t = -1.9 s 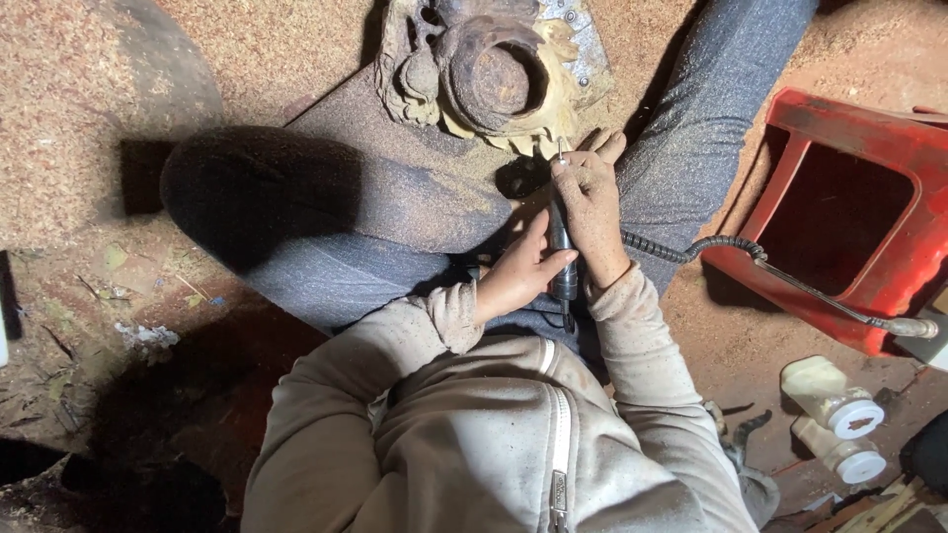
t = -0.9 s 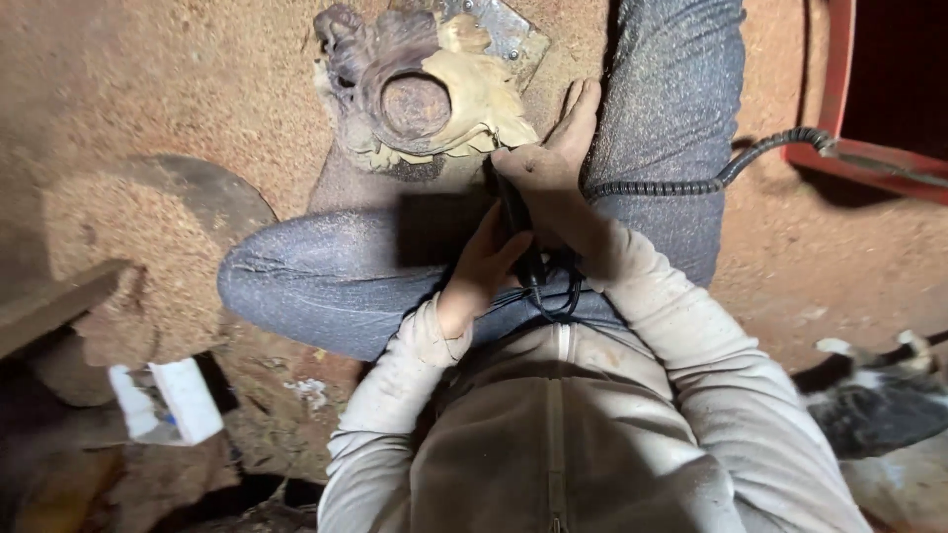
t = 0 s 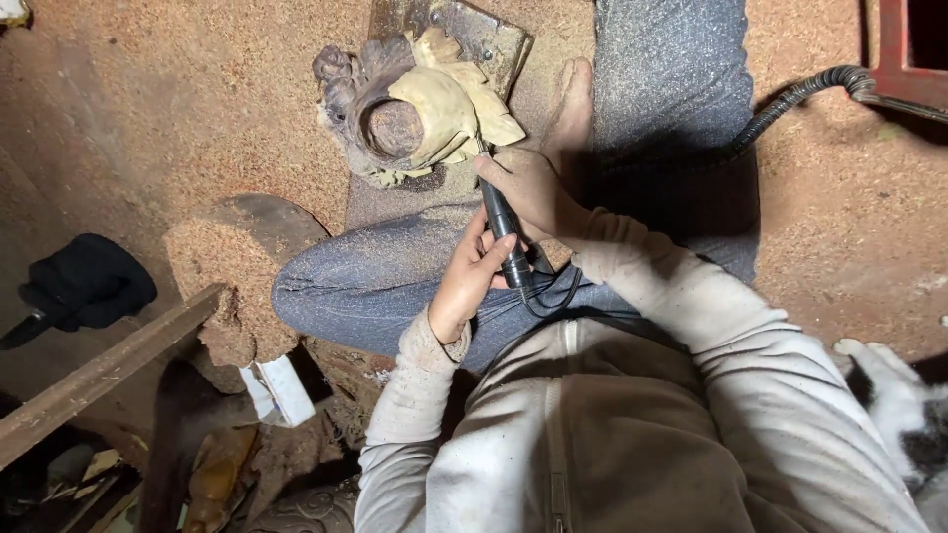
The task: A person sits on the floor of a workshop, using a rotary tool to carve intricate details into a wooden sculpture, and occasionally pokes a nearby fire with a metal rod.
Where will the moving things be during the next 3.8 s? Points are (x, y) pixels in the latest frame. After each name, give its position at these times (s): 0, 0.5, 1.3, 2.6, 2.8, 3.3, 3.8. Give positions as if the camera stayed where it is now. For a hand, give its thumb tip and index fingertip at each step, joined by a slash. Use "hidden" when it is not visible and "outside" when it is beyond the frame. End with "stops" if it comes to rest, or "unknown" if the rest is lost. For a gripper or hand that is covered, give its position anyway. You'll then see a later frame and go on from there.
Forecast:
left hand: (514, 233)/(492, 197) (503, 230)/(486, 195) (497, 236)/(472, 196) (504, 213)/(486, 185) stops
right hand: (479, 156)/(492, 187) (470, 156)/(480, 190) (460, 162)/(467, 185) (473, 145)/(467, 180) stops

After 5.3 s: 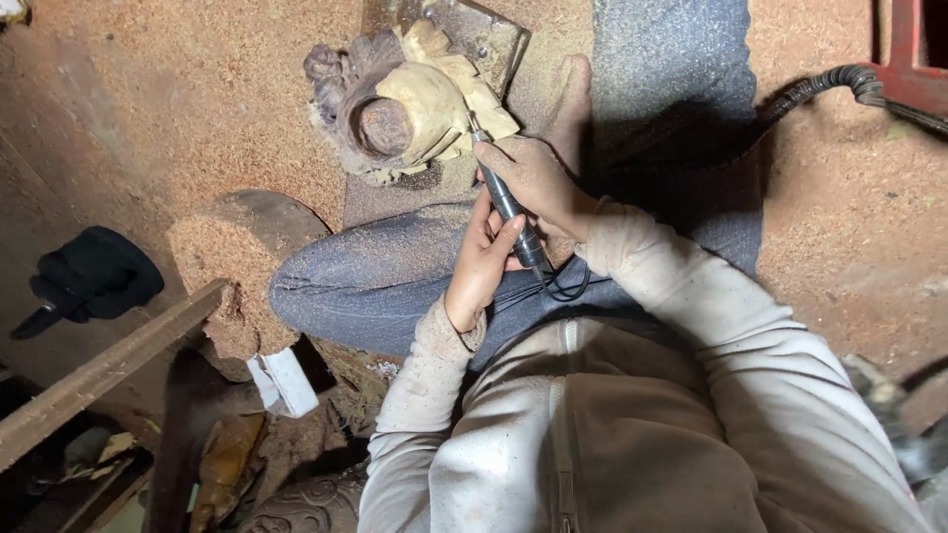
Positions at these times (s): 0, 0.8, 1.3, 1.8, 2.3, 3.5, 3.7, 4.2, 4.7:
black corded rotary carving tool: (507, 201) (516, 195) (525, 194) (577, 183) (594, 175) (586, 170) stops
left hand: (517, 217)/(491, 178) (533, 212)/(509, 174) (545, 213)/(526, 178) (588, 204)/(604, 168) (617, 193)/(633, 175) (605, 188)/(611, 185) (586, 196)/(595, 191) stops
right hand: (471, 148)/(475, 177) (492, 139)/(498, 170) (484, 148)/(498, 148) (513, 152)/(548, 156) (519, 144)/(557, 153) (532, 122)/(562, 121) (534, 113)/(566, 113) (540, 114)/(582, 124) (530, 117)/(570, 132)

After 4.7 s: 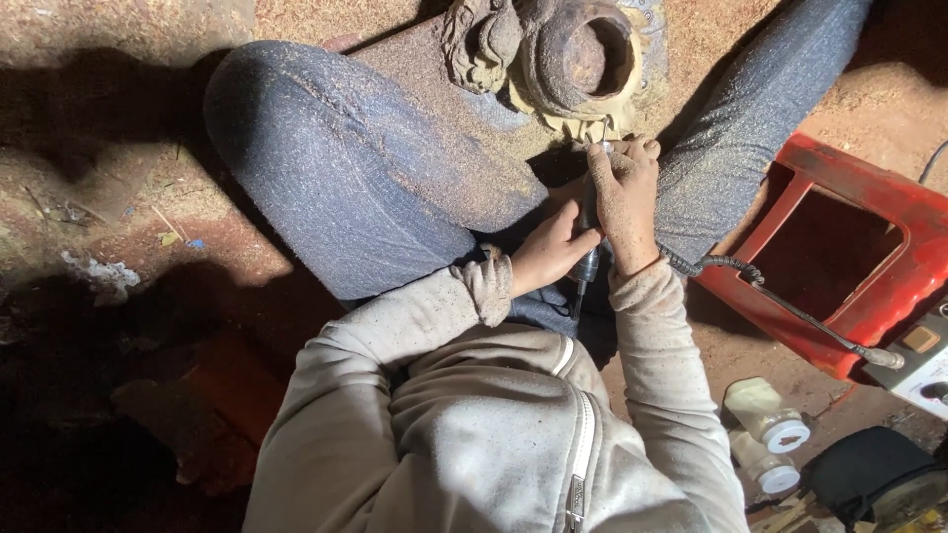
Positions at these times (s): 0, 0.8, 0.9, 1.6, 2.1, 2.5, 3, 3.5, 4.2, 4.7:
black corded rotary carving tool: (592, 215) (581, 211) (579, 210) (552, 190) (521, 162) (517, 151) (513, 157) stops
left hand: (602, 235)/(587, 233) (590, 235)/(576, 231) (591, 233)/(577, 227) (554, 220)/(538, 200) (535, 194)/(539, 145) (527, 185)/(542, 136) (523, 187)/(535, 138) (519, 189)/(521, 139) stops
right hand: (591, 147)/(594, 176) (576, 148)/(584, 178) (576, 148)/(584, 176) (570, 144)/(558, 160) (551, 125)/(528, 125) (547, 118)/(514, 112) (543, 117)/(509, 110) (537, 113)/(499, 105) (531, 107)/(492, 100) (541, 107)/(496, 104)

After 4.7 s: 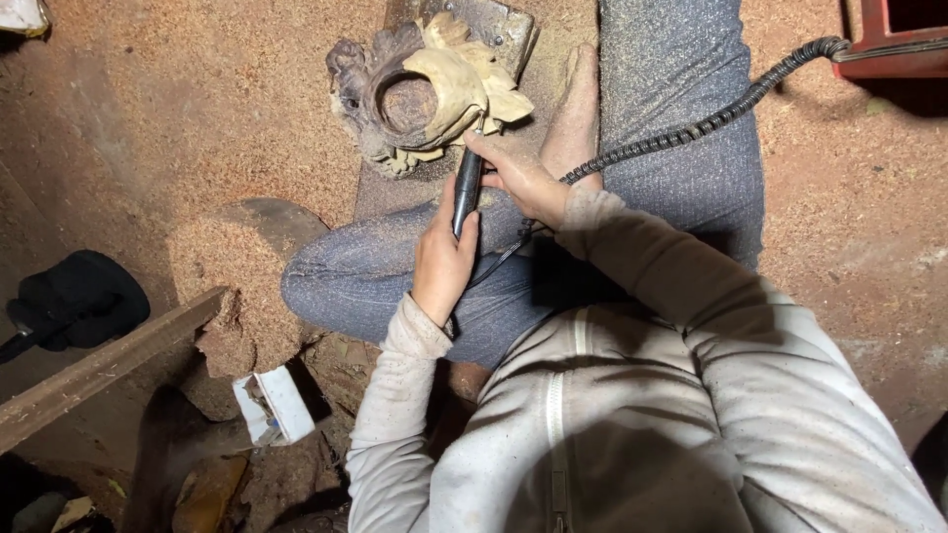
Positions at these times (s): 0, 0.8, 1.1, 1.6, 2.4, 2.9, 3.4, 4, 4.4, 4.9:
black corded rotary carving tool: (467, 188) (457, 175) (457, 173) (458, 172) (459, 175) (460, 172) (459, 174) (458, 174) (466, 175) (476, 169)
left hand: (474, 216)/(451, 174) (454, 200)/(443, 157) (454, 199)/(446, 153) (454, 200)/(447, 152) (456, 202)/(448, 156) (457, 201)/(447, 152) (455, 204)/(447, 156) (453, 203)/(443, 155) (464, 202)/(451, 160) (478, 199)/(460, 156)
right hand: (464, 133)/(464, 144) (472, 126)/(468, 136) (475, 125)/(469, 133) (473, 126)/(468, 131) (475, 128)/(475, 130) (475, 123)/(474, 128) (473, 128)/(470, 133) (467, 125)/(469, 133) (474, 128)/(472, 133) (482, 121)/(479, 127)

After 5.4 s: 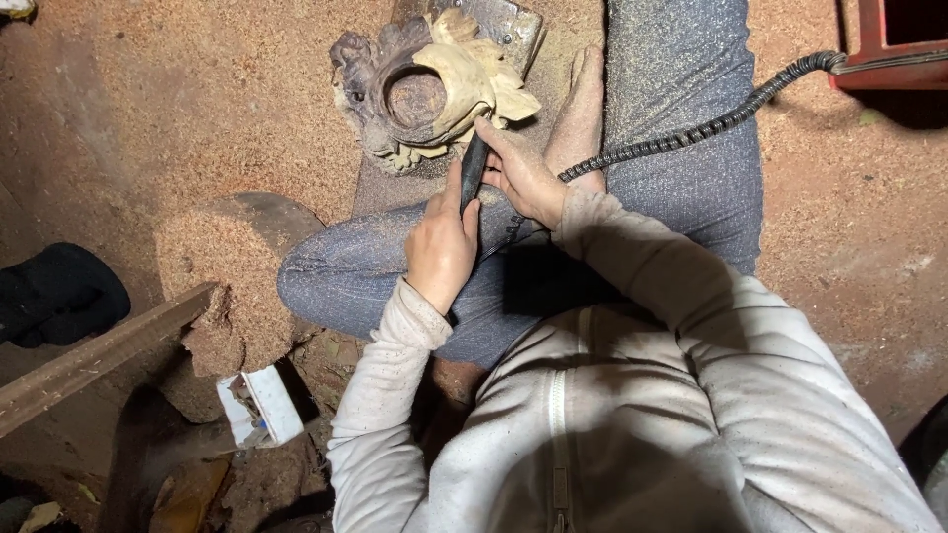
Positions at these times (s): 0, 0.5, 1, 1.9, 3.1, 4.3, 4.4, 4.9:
black corded rotary carving tool: (472, 170) (474, 169) (471, 168) (467, 168) (471, 171) (542, 185) (545, 183) (552, 177)
left hand: (475, 203)/(454, 160) (479, 202)/(453, 158) (474, 204)/(455, 159) (463, 198)/(449, 153) (466, 203)/(452, 155) (557, 208)/(526, 167) (557, 204)/(526, 165) (564, 193)/(532, 158)
right hand: (479, 125)/(472, 134) (477, 119)/(470, 130) (477, 122)/(469, 132) (477, 123)/(469, 134) (479, 125)/(471, 138) (513, 136)/(534, 152) (516, 132)/(538, 148) (515, 124)/(548, 147)

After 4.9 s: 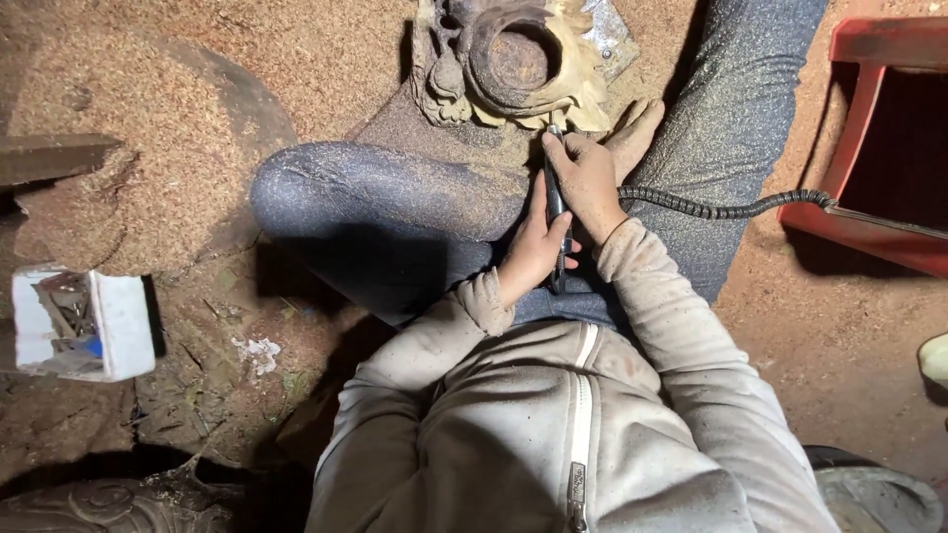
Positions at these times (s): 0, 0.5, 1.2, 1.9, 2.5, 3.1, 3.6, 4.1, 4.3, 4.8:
black corded rotary carving tool: (555, 197) (553, 195) (559, 192) (567, 189) (571, 191) stops
left hand: (566, 214)/(537, 174) (565, 212)/(535, 171) (569, 211)/(542, 168) (575, 214)/(548, 167) (575, 216)/(556, 168) (572, 216)/(563, 168) stops
right hand: (545, 138)/(559, 170) (544, 137)/(557, 165) (552, 131)/(565, 164) (558, 133)/(573, 165) (572, 134)/(581, 168) (578, 139)/(582, 167) (581, 139)/(586, 171) (583, 141)/(585, 170) (587, 146)/(592, 177) (581, 142)/(586, 170)

